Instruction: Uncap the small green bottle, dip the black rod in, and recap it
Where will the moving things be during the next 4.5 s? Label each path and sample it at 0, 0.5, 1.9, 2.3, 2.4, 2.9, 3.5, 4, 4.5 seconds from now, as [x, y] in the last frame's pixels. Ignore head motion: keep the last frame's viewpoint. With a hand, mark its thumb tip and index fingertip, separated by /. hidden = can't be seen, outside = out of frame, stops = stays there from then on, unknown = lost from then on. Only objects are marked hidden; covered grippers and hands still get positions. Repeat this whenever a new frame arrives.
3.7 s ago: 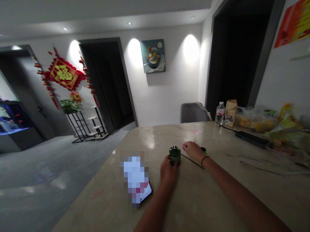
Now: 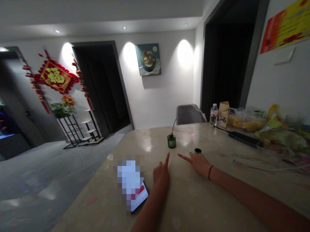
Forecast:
small green bottle: [171, 142] [171, 142] [171, 142] [171, 142] [171, 142] [171, 144] [172, 161] stops
green bottle cap: [198, 151] hidden [199, 152] [171, 133] [171, 132] [171, 134] [172, 150] stops
thin black rod: [173, 126] [173, 127] [188, 153] stops
left hand: [164, 170]/[168, 155] [170, 165]/[170, 172] [172, 166]/[171, 173] [171, 166]/[171, 173] [172, 166]/[171, 173] [171, 166]/[170, 172] [175, 169]/[169, 158] stops
right hand: [192, 159]/[179, 153] [170, 135]/[171, 134] [188, 147]/[189, 146] [171, 132]/[170, 130] [170, 132]/[169, 130] [170, 139]/[169, 133] [176, 153]/[171, 145] [180, 143]/[177, 141] [177, 149]/[175, 144]

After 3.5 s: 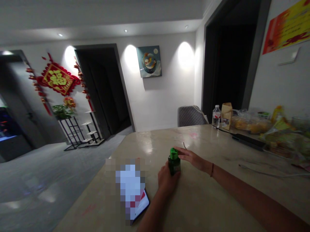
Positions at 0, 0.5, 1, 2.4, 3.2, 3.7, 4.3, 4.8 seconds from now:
small green bottle: [174, 165] [175, 165] [175, 164] [176, 164] [174, 155] stops
green bottle cap: [174, 153] [174, 153] [174, 153] [175, 152] [173, 144] stops
left hand: [177, 173]/[171, 162] [178, 173]/[171, 163] [178, 174]/[172, 163] [164, 172]/[164, 164] [166, 170]/[165, 165] [166, 169]/[164, 165] [163, 159]/[168, 173] [172, 166]/[160, 158]
right hand: [179, 157]/[173, 148] [182, 146]/[179, 143] [179, 152]/[177, 147] [177, 176]/[178, 160] [182, 160]/[181, 151] [184, 157]/[185, 157] [190, 151]/[196, 167] [167, 146]/[166, 144]

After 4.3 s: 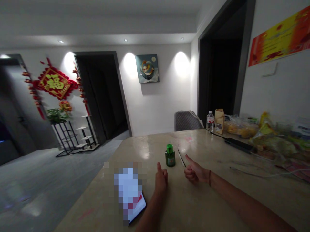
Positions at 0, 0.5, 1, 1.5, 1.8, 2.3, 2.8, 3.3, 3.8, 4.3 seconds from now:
small green bottle: [170, 159] [170, 160] [172, 169] stops
green bottle cap: [170, 148] [168, 150] [173, 158] [176, 158] [176, 158] [178, 160] [177, 159] [177, 156] [178, 156] [190, 147]
left hand: [160, 163]/[165, 176] [169, 170]/[157, 162] [177, 173]/[169, 162] stops
right hand: [186, 155]/[191, 170] [164, 151]/[163, 149] [169, 157]/[169, 156] [175, 162]/[172, 150] [176, 159]/[175, 151] [176, 156]/[176, 152] [176, 157]/[175, 154] [176, 159]/[175, 154] [175, 161]/[174, 154] [188, 149]/[189, 143]

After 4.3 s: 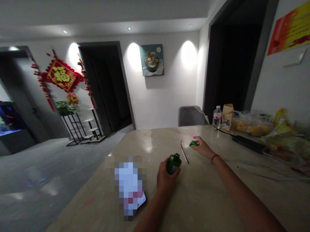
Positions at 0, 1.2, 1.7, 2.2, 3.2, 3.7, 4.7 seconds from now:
small green bottle: [173, 164] [173, 165] [173, 158] [173, 155] [172, 148] stops
green bottle cap: [194, 143] [198, 156] stops
short white stick: [185, 157] [185, 157] [185, 157] [185, 157] [171, 131] [170, 134] [170, 140]
left hand: [178, 169]/[170, 158] [177, 173]/[173, 161] [164, 175]/[164, 165] [166, 174]/[165, 165] stops
right hand: [191, 145]/[192, 138] [178, 169]/[173, 158] [174, 169]/[173, 156] unknown

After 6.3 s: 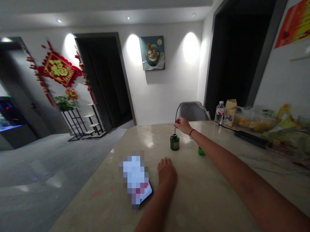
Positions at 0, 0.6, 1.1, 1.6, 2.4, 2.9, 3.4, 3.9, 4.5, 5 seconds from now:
small green bottle: [174, 143] [175, 143] [173, 156] [178, 157] [174, 140] stops
thin black rod: [176, 119] [176, 126] [175, 136] [182, 136] [178, 124] [178, 124] [178, 124] [179, 113] [172, 128] [169, 125]
left hand: [171, 167]/[169, 159] [171, 167]/[169, 159] [177, 164]/[170, 153] [180, 168]/[177, 157] [172, 165]/[169, 158] [167, 163]/[168, 148] [171, 162]/[172, 164] [173, 164]/[174, 165] stops
right hand: [175, 125]/[176, 123] [174, 145]/[175, 137] [174, 162]/[176, 152] [178, 163]/[178, 151] [173, 147]/[174, 138] [191, 152]/[180, 143] [176, 131]/[177, 133] [180, 118]/[178, 120] [176, 132]/[174, 133] [173, 131]/[172, 131]

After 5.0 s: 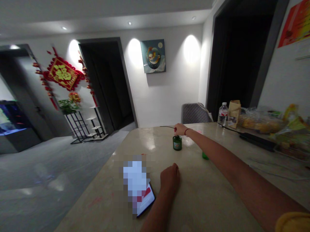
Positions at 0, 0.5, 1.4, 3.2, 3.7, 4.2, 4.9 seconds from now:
small green bottle: [177, 143] [177, 143] [177, 143] [175, 161] [177, 161] [177, 160] [176, 145]
green bottle cap: [205, 156] [205, 156] hidden [176, 149] [177, 150] [177, 149] [176, 136]
thin black rod: [172, 128] [194, 134] [189, 165] stops
short white stick: hidden [191, 147] [199, 160] stops
left hand: [176, 170]/[177, 170] [177, 169]/[177, 170] [177, 169]/[177, 170] [180, 168]/[170, 156] [182, 167]/[173, 158] [182, 167]/[174, 157] [172, 166]/[173, 162]
right hand: [176, 134]/[175, 133] [190, 138]/[189, 139] unknown

